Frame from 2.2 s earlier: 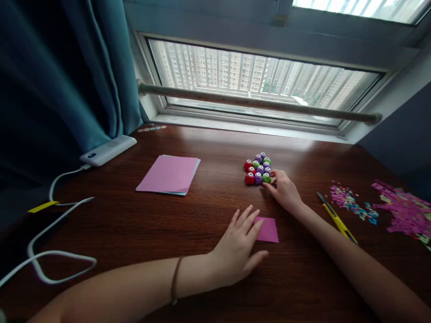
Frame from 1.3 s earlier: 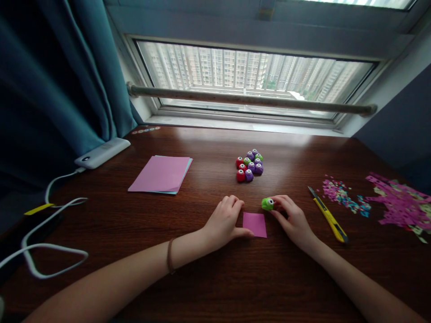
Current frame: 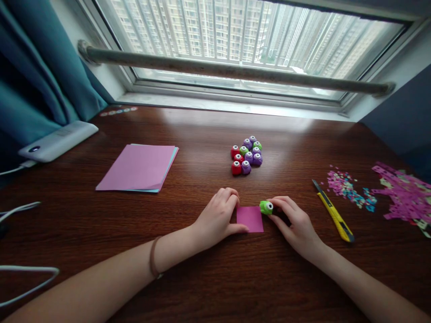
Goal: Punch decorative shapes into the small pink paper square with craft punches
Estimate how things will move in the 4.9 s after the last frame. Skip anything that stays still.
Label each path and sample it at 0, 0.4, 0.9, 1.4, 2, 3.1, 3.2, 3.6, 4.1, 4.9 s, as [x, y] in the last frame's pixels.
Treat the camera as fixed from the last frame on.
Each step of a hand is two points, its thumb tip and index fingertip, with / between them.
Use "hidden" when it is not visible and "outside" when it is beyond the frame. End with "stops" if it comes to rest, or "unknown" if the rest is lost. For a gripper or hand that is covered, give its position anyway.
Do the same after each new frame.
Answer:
small pink paper square: [250, 219] [250, 219] [250, 220] [250, 220] [251, 221] [258, 229] [258, 229] [258, 229] [258, 229] [254, 221]
left hand: [249, 230]/[239, 210] [249, 230]/[239, 210] [250, 230]/[240, 209] [250, 232]/[240, 210] [250, 232]/[240, 210] [260, 238]/[269, 211] [260, 235]/[270, 212] [257, 229]/[269, 212] [258, 229]/[269, 213] [257, 232]/[256, 203]
right hand: [273, 214]/[268, 204] [269, 218]/[267, 208] [270, 220]/[265, 209] [269, 220]/[265, 208] [269, 219]/[264, 209] [268, 227]/[263, 222] [268, 226]/[263, 221] [269, 226]/[262, 222] [269, 225]/[261, 221] [269, 219]/[263, 200]

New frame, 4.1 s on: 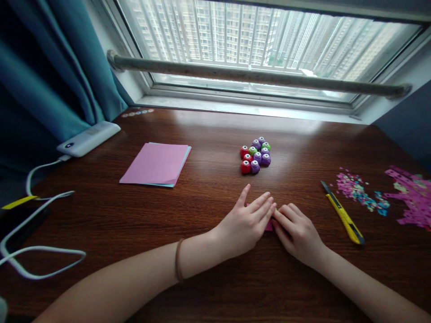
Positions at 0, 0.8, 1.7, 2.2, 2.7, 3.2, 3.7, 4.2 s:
small pink paper square: [268, 226] [263, 217] stops
green craft punch: hidden [271, 208] [290, 188] [294, 184] stops
tiny pink paper cutout: hidden hidden [271, 208] [271, 208] [271, 210] [321, 182] [366, 180] hidden
left hand: [267, 225]/[278, 210] [266, 229]/[264, 201] [266, 230]/[264, 205] stops
right hand: [277, 223]/[270, 218] [277, 216]/[272, 198] [293, 194]/[294, 186] [293, 193]/[298, 185] [274, 208]/[273, 210] [323, 184]/[323, 183] [370, 180]/[373, 178] [304, 195]/[297, 189]

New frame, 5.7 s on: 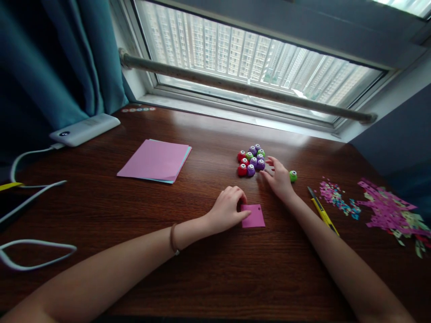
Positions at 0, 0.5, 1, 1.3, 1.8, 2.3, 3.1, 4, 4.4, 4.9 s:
purple craft punch: [261, 165] [262, 164] [271, 200] [269, 207] [269, 207] [268, 207] [269, 205] [264, 209] stops
left hand: [250, 212]/[245, 205] [250, 221]/[248, 204] [248, 217]/[247, 206] stops
right hand: [262, 171]/[267, 157] [262, 168]/[263, 161] [271, 206]/[272, 199] [271, 212]/[270, 205] [270, 212]/[269, 205] [270, 214]/[268, 207] [269, 211]/[270, 204] [268, 215]/[266, 204] stops

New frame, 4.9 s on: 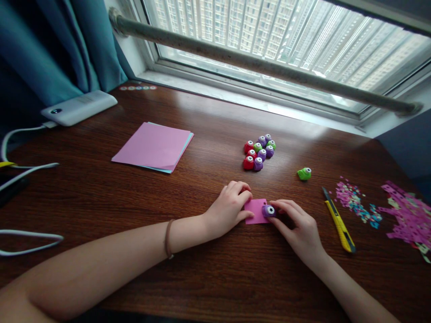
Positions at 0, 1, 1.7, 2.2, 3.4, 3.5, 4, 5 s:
small pink paper square: [256, 211] [255, 211] [256, 211] [264, 219] [264, 219] [264, 219] [257, 212] [258, 212]
purple craft punch: [269, 211] [268, 212] [268, 212] [270, 216] hidden hidden [268, 212] [292, 190]
left hand: [253, 215]/[252, 203] [252, 214]/[253, 203] [253, 213]/[254, 202] [261, 227]/[273, 211] [262, 226]/[277, 214] [262, 224]/[276, 213] [262, 219]/[266, 196] [260, 223]/[262, 200]
right hand: [273, 217]/[271, 205] [271, 217]/[270, 205] [271, 218]/[270, 202] [284, 225]/[279, 207] [279, 230]/[269, 208] [279, 228]/[270, 209] [280, 220]/[277, 200] [292, 194]/[300, 179]

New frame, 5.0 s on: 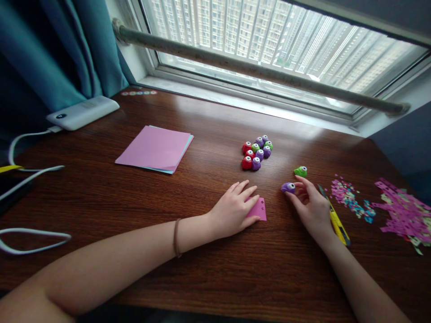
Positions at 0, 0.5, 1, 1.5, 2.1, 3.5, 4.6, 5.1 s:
purple craft punch: [288, 188] [293, 185] [292, 175] stops
purple craft punch: [256, 163] [256, 163] [256, 163] [256, 163] [256, 163] [256, 163] [257, 164] [271, 198]
tiny pink paper cutout: hidden hidden [263, 207] [264, 208] [266, 207] [306, 183] hidden hidden
right hand: [289, 192]/[296, 177] [293, 187]/[301, 175] [267, 208]/[264, 206] [267, 206]/[268, 209] [269, 206]/[268, 209] [309, 186]/[308, 184] [257, 169]/[259, 164] [275, 207]/[273, 196]

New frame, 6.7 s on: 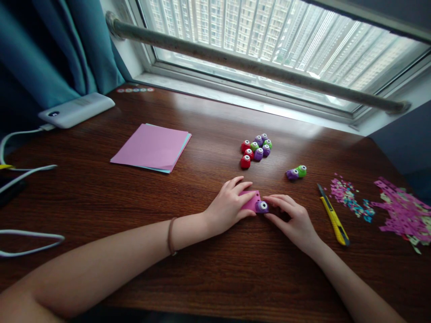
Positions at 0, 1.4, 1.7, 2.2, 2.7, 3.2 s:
purple craft punch: [262, 207] hidden hidden [264, 210] [271, 198] [290, 181]
left hand: [254, 214]/[257, 193] [254, 225]/[264, 210] [255, 225]/[265, 210] [248, 215]/[268, 202] [246, 211]/[260, 197] [247, 209]/[258, 200]
right hand: [269, 214]/[265, 200] [264, 218]/[264, 213] [264, 218]/[263, 213] [267, 216]/[263, 204] [272, 204]/[273, 197] [289, 185]/[293, 181]

